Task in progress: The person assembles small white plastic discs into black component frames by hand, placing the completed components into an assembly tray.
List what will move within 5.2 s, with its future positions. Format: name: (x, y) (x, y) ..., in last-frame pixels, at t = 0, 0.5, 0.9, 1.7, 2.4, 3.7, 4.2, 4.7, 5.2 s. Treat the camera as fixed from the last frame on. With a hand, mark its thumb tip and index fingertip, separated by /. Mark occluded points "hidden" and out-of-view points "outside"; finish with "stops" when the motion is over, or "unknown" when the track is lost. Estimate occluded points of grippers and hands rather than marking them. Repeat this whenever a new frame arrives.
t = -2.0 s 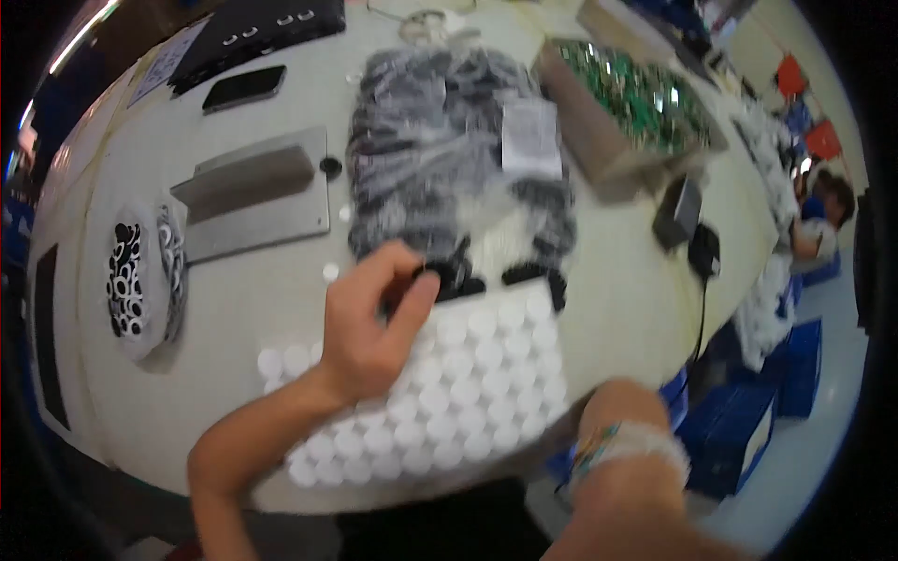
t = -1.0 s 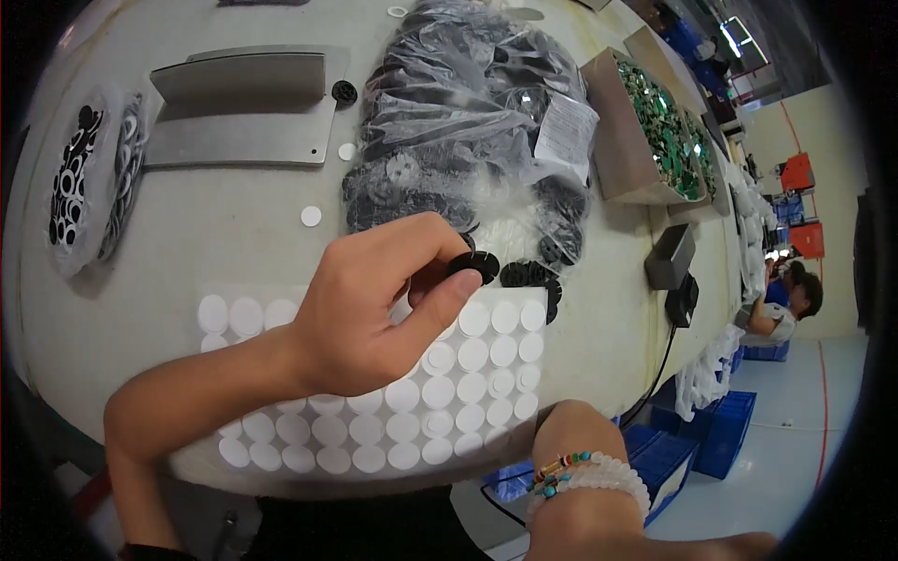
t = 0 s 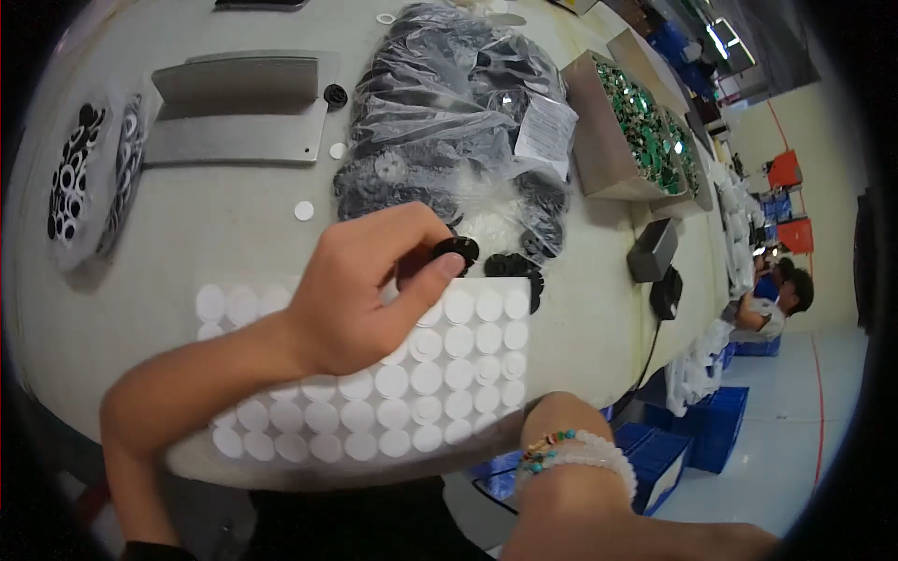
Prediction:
black round plastic frame: (456, 254) (265, 60) (70, 169) (370, 207) (411, 246) (405, 247) (362, 242) (365, 254) (406, 258)
white adhesive ring: hidden hidden hidden hidden (411, 265) (405, 252) (362, 242) (365, 254) (406, 258)
left hand: (451, 262)/(437, 263) (244, 78)/(256, 96) (71, 174)/(80, 190) (367, 211)/(364, 228) (406, 259)/(401, 255) (391, 255)/(394, 255) (341, 237)/(352, 248) (341, 233)/(337, 256) (386, 266)/(397, 253)
right hand: (401, 559)/(385, 515) (582, 241)/(547, 261) (505, 239)/(506, 238) (374, 347)/(361, 329) (423, 255)/(431, 246) (426, 258)/(429, 239) (387, 254)/(394, 238) (388, 265)/(397, 250) (419, 276)/(415, 243)

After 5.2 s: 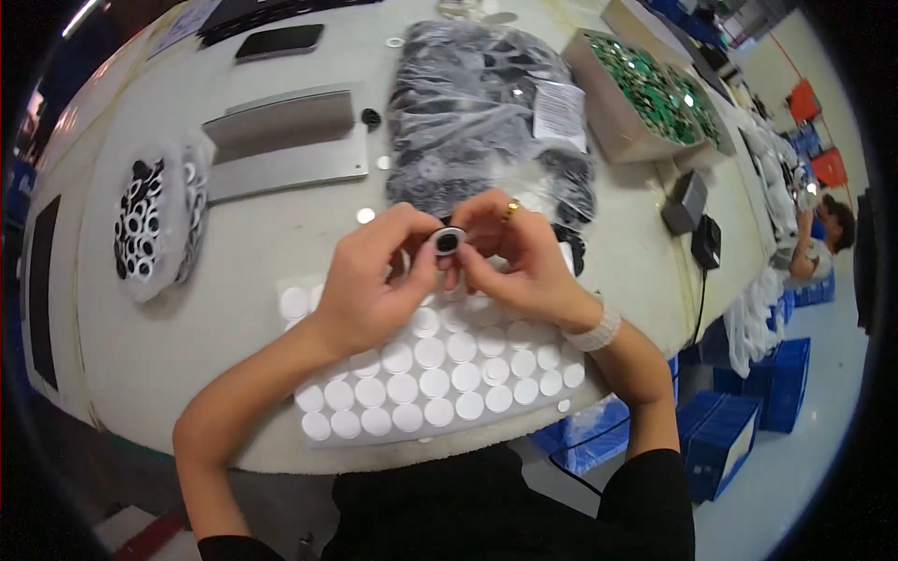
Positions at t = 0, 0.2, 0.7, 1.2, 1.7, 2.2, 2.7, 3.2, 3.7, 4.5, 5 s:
black round plastic frame: (448, 241) (448, 240) (271, 162) hidden hidden hidden hidden hidden hidden hidden hidden
white adhesive ring: (448, 241) (448, 240) (272, 157) hidden hidden hidden hidden hidden hidden hidden hidden
black round plastic frame: hidden hidden hidden hidden hidden hidden (490, 215) (486, 202) (483, 188) (484, 211) (486, 213)
left hand: (432, 251)/(440, 238) (435, 254)/(443, 238) (255, 190)/(257, 177) (341, 189)/(349, 158) (486, 258)/(490, 242) (487, 260)/(491, 245) (472, 236)/(479, 221) (481, 223)/(466, 241) (467, 197)/(452, 212) (468, 211)/(464, 222) (475, 225)/(471, 222)
right hand: (461, 254)/(453, 228) (457, 253)/(454, 218) (514, 205)/(512, 193) (555, 173)/(544, 154) (533, 186)/(542, 179) (562, 165)/(561, 149) (535, 173)/(530, 158) (506, 233)/(485, 197) (473, 336)/(465, 325) (485, 217)/(490, 202) (485, 216)/(495, 203)

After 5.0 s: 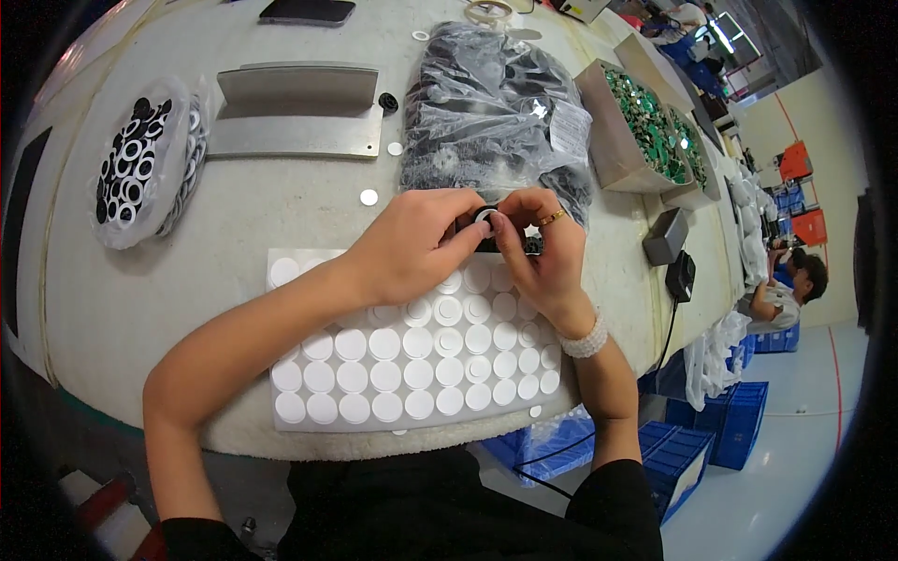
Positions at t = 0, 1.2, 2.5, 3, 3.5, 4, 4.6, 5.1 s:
black round plastic frame: (485, 219) (497, 216) (309, 57) stops
white adhesive ring: (485, 222) (497, 216) hidden (310, 57) stops
left hand: (483, 226)/(478, 223) (477, 217)/(480, 212) (482, 234)/(488, 226) (489, 243)/(497, 235) (483, 239)/(491, 231) (479, 240)/(490, 232) (510, 221)/(501, 233) (473, 228)/(494, 218)
right hand: (492, 219)/(504, 209) (488, 230)/(496, 206) (530, 212)/(536, 202) (557, 193)/(552, 166) (531, 199)/(531, 182) (520, 237)/(524, 212) (519, 223)/(501, 184) (522, 206)/(512, 193)

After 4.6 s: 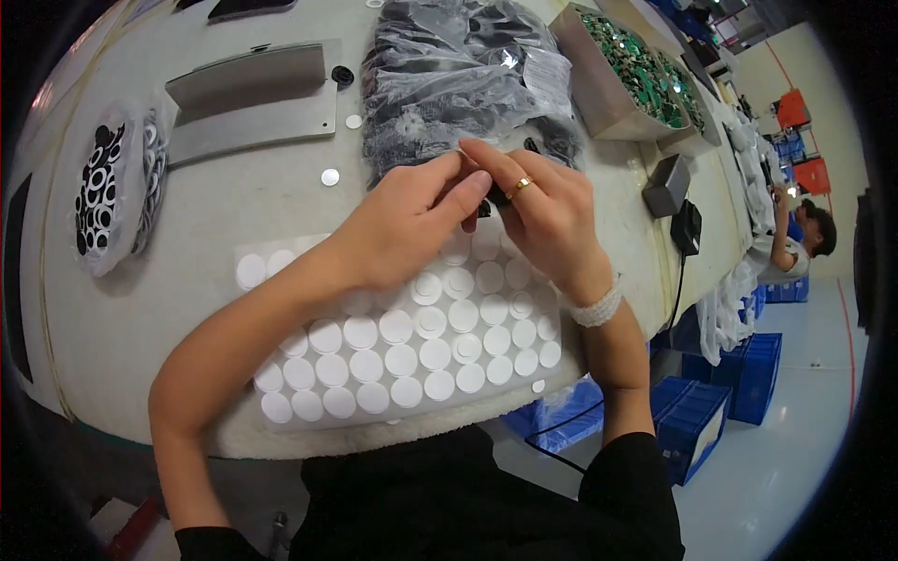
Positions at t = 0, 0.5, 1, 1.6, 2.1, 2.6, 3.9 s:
black round plastic frame: hidden (433, 178) (434, 162) (448, 169) (452, 181) (449, 185) (446, 190)
left hand: (484, 183)/(478, 197) (448, 196)/(470, 182) (438, 170)/(465, 126) (452, 180)/(472, 136) (455, 192)/(480, 158) (452, 193)/(479, 167) (449, 194)/(476, 178)
right hand: (498, 184)/(469, 144) (498, 165)/(485, 152) (504, 274)/(477, 258) (498, 258)/(488, 244) (497, 257)/(484, 236) (485, 249)/(476, 226) (487, 241)/(490, 227)

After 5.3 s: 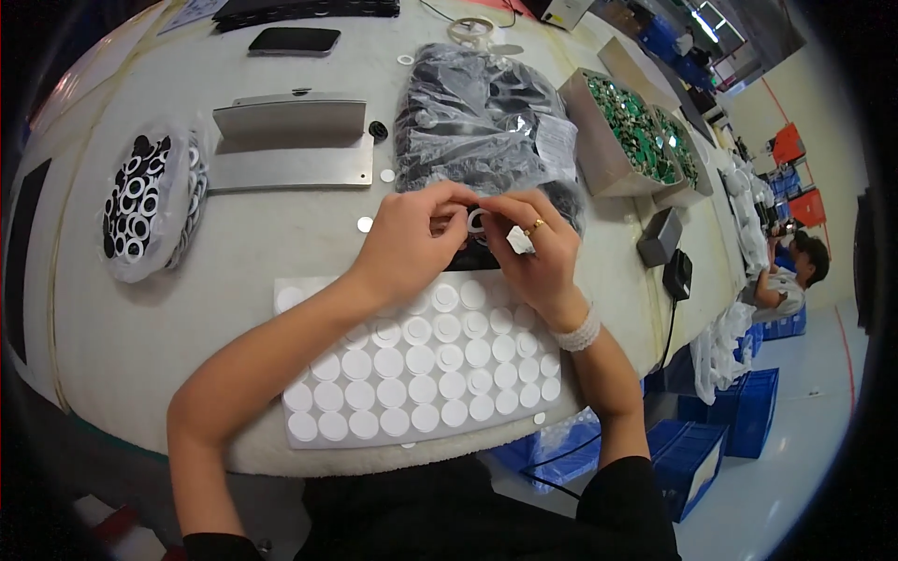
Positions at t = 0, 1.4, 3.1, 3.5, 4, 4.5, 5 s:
white adhesive ring: (477, 222) (470, 235) (471, 241) (464, 231) (473, 224) stops
left hand: (462, 215)/(471, 205) (462, 224)/(468, 217) (469, 237)/(471, 227) (455, 224)/(460, 213) (466, 228)/(471, 215) (465, 223)/(473, 226) (462, 223)/(472, 226)

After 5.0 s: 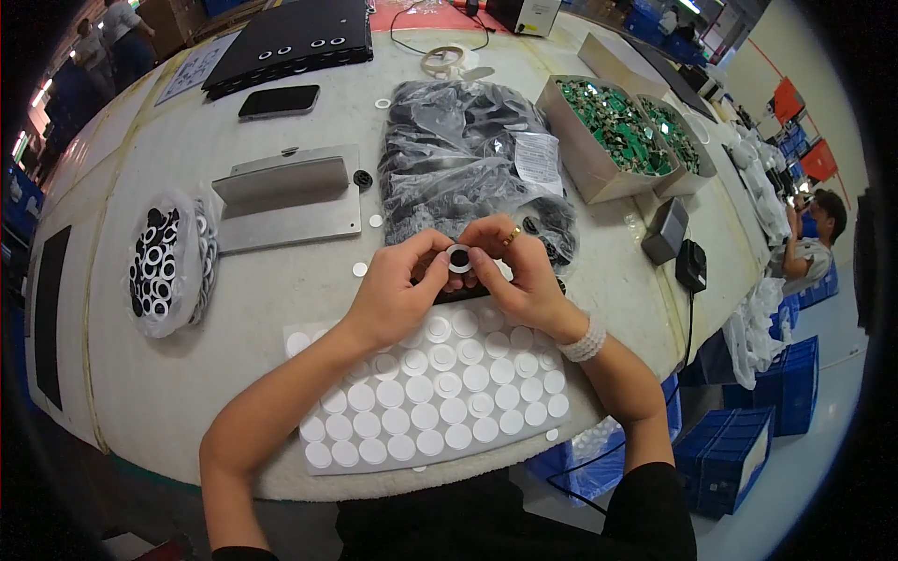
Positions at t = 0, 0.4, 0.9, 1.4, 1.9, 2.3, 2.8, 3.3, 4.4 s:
black round plastic frame: (459, 258) (459, 267) (455, 274) (453, 277) (452, 277) (453, 278) (452, 280) (469, 252) (451, 280)
white adhesive ring: (459, 258) (459, 270) (455, 278) (453, 284) (453, 285) (454, 284) (453, 287) (469, 256) (451, 280)
left hand: (448, 257)/(461, 257) (447, 265)/(455, 265) (444, 271)/(450, 265) (443, 274)/(448, 267) (441, 274)/(449, 265) (442, 276)/(449, 266) (440, 278)/(447, 268) (456, 248)/(469, 248) (432, 276)/(432, 275)
right hand: (472, 255)/(464, 239) (470, 263)/(458, 250) (467, 270)/(454, 256) (462, 280)/(450, 261) (460, 282)/(450, 264) (461, 283)/(451, 264) (458, 285)/(451, 265) (473, 245)/(460, 232) (460, 283)/(453, 265)

